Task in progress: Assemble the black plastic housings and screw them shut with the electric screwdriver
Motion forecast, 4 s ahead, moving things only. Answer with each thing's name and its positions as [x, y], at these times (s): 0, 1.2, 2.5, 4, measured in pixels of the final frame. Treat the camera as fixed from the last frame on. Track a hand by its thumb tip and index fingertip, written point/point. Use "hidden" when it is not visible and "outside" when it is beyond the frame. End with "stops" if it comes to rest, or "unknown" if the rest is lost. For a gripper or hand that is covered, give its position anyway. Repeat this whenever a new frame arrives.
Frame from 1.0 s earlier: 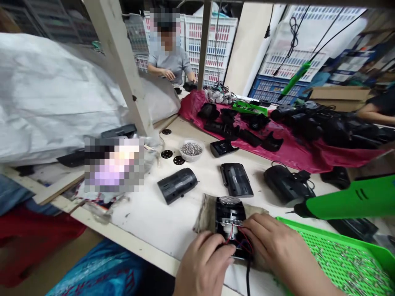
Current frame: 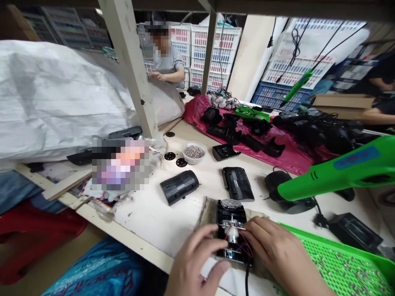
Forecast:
left hand: [221, 259]/[223, 242] [144, 152]/[119, 139] [216, 251]/[230, 244] [213, 253]/[230, 242]
right hand: [244, 231]/[244, 235] [249, 231]/[247, 237] [249, 226]/[250, 233] [247, 223]/[249, 233]

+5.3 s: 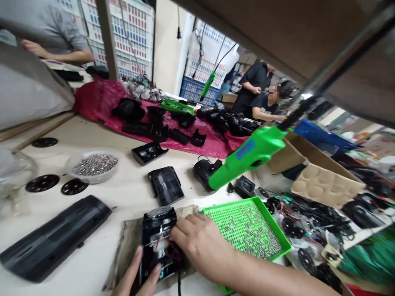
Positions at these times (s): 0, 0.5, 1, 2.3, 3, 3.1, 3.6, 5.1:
black housing half with motor, wires and cord: [160, 245] [159, 237] [162, 241] [161, 247] [158, 249] [158, 248] [155, 250] [156, 245]
right hand: [176, 238]/[177, 242] [171, 242]/[180, 237] [188, 232]/[184, 227] [180, 235]/[179, 241] outside/[189, 282] outside/[187, 294] outside/[181, 286] [188, 251]/[183, 252]

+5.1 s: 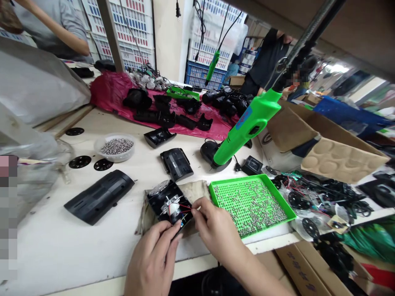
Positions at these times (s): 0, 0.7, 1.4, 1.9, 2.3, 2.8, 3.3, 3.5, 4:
black housing half with motor, wires and cord: [170, 206] [170, 206] [173, 206] [177, 203] stops
right hand: [197, 212]/[193, 213] [196, 218]/[190, 218] [202, 225]/[194, 227] [198, 229]/[189, 214] [192, 237]/[188, 218] [197, 238]/[189, 221] [199, 234]/[189, 222] [197, 233]/[188, 218] [197, 235]/[188, 218]

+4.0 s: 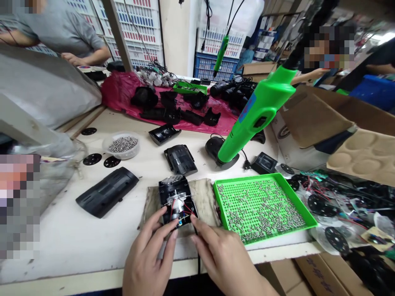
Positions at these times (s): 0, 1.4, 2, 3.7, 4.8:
black housing half with motor, wires and cord: [178, 202] [177, 202] [176, 203] [160, 215] [158, 220]
left hand: [174, 234]/[178, 221] [172, 232]/[177, 221] [166, 231]/[168, 219] [137, 207]/[154, 196] [129, 213]/[151, 200]
right hand: [196, 236]/[188, 217] [192, 240]/[188, 219] [200, 215]/[195, 206] [186, 206]/[177, 201] [178, 178]/[181, 150]

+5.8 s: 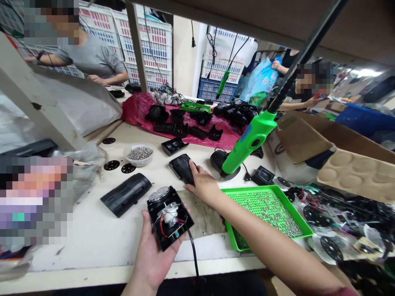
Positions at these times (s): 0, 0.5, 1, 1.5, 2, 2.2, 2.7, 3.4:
black housing half with motor, wires and cord: [170, 217] [173, 216] [166, 227] [164, 227] [168, 226] [172, 223] [176, 218] [166, 211]
black housing cover with bracket: [184, 169] [189, 180] [173, 215] [174, 216] [174, 216] [179, 214] [186, 211] [180, 207]
left hand: [150, 209]/[170, 200] [157, 212]/[169, 200] [154, 212]/[173, 198] [151, 212]/[177, 200] [173, 225]/[172, 197] [187, 225]/[177, 198] [179, 218]/[177, 196] [179, 204]/[177, 202]
right hand: [186, 187]/[191, 162] [196, 202]/[201, 166] [189, 237]/[192, 196] [188, 238]/[191, 198] [188, 241]/[194, 198] [186, 244]/[195, 196] [184, 248]/[198, 195] [189, 242]/[202, 200]

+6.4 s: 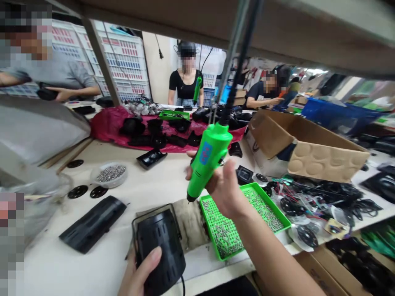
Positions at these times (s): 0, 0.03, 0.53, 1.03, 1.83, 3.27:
green electric screwdriver: [207, 160] [209, 161] [269, 186] [258, 191] hidden [281, 250]
left hand: [155, 242]/[152, 230] [156, 242]/[152, 230] [164, 241]/[158, 228] [168, 241]/[158, 227] [173, 244]/[164, 227] [160, 233]/[155, 220]
right hand: [228, 157]/[187, 158] [229, 157]/[188, 160] [286, 206]/[215, 177] [274, 224]/[206, 195] unknown

